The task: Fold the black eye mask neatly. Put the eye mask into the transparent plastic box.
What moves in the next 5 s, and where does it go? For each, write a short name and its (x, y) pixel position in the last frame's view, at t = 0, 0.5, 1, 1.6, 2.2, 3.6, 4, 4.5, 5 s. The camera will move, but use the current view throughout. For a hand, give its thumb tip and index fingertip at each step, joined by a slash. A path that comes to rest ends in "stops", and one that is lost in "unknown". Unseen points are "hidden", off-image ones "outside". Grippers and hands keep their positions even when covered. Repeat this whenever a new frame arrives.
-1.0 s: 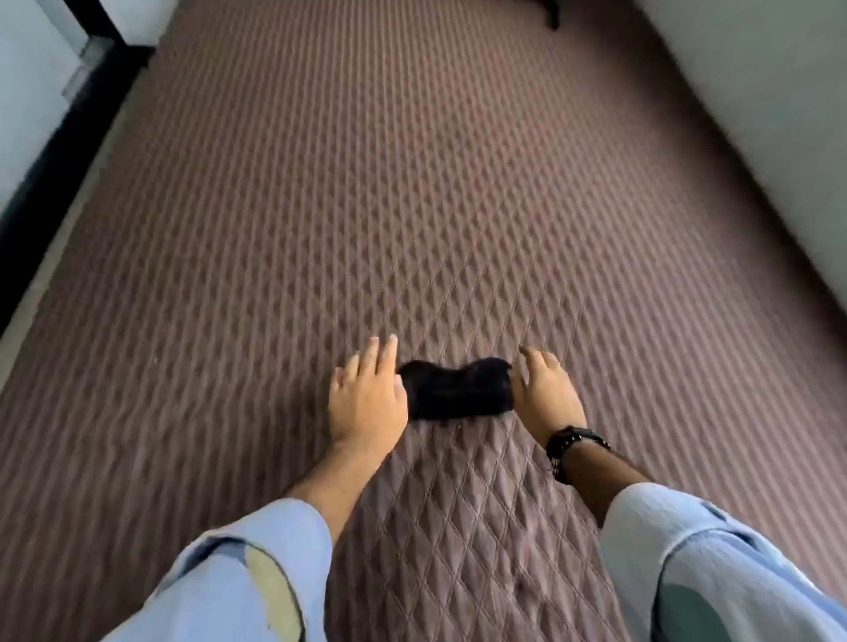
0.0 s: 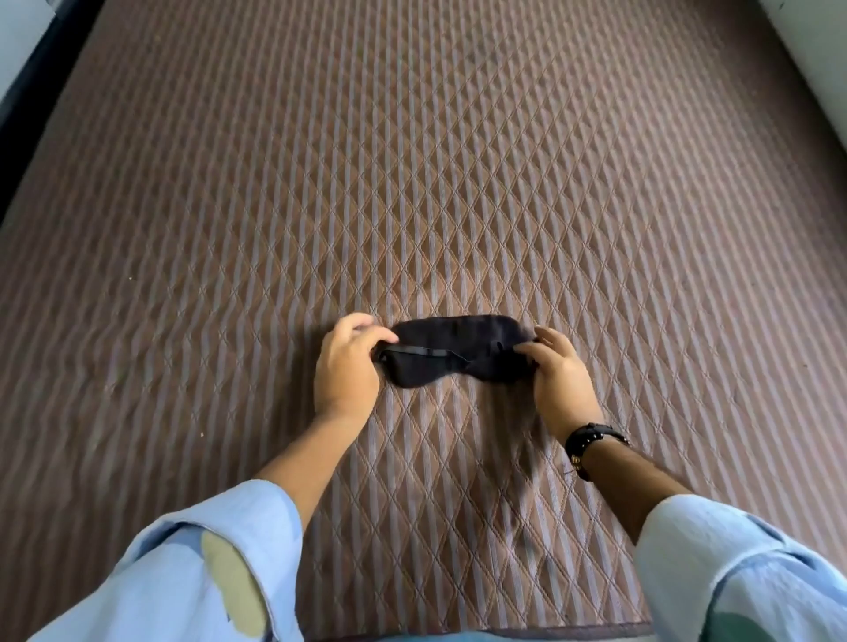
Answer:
black eye mask: (457, 348) (475, 348) (473, 345) (438, 341) (492, 346) (744, 411) hidden hidden hidden
left hand: (369, 350)/(390, 338) (431, 317)/(419, 313) (419, 314)/(415, 307) (408, 329)/(388, 314) (473, 320)/(460, 304) (716, 411)/(708, 393) unknown
right hand: (534, 364)/(518, 345) (514, 350)/(522, 351) (520, 330)/(524, 333) (463, 336)/(468, 340) (475, 390)/(469, 377) (806, 430)/(799, 430) unknown

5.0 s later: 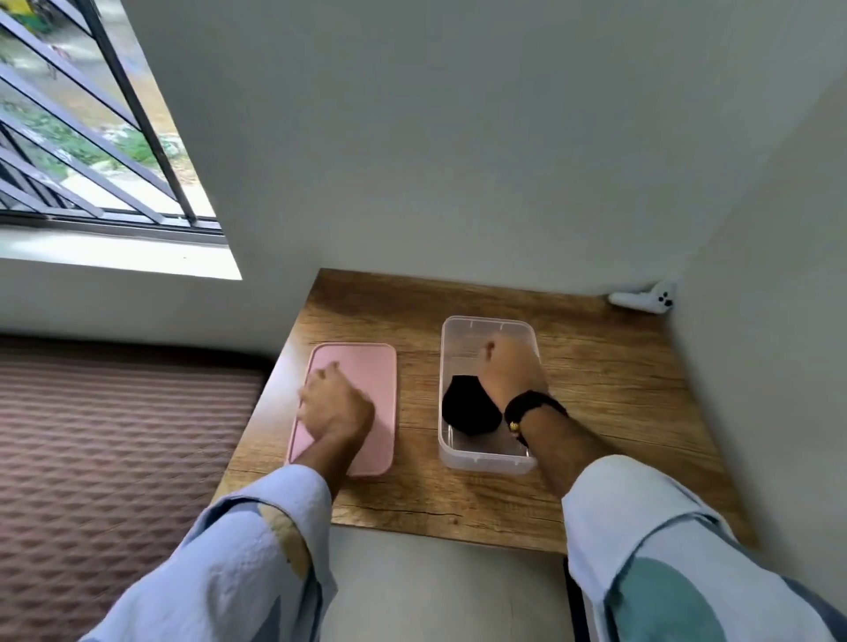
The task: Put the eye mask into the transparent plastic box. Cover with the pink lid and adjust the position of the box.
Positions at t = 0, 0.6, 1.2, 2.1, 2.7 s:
transparent plastic box: (487, 397) (487, 397) (487, 397) (387, 411) (387, 410)
pink lid: (349, 406) (344, 404) (493, 387) (390, 385) (387, 388)
left hand: (359, 390)/(334, 371) (288, 426)/(299, 412) (439, 388)/(442, 381) (331, 368)/(333, 377) (337, 372)/(336, 332)
right hand: (492, 348)/(485, 359) (378, 398)/(385, 397) (557, 395)/(545, 392) (436, 365)/(422, 378) (423, 351)/(428, 323)

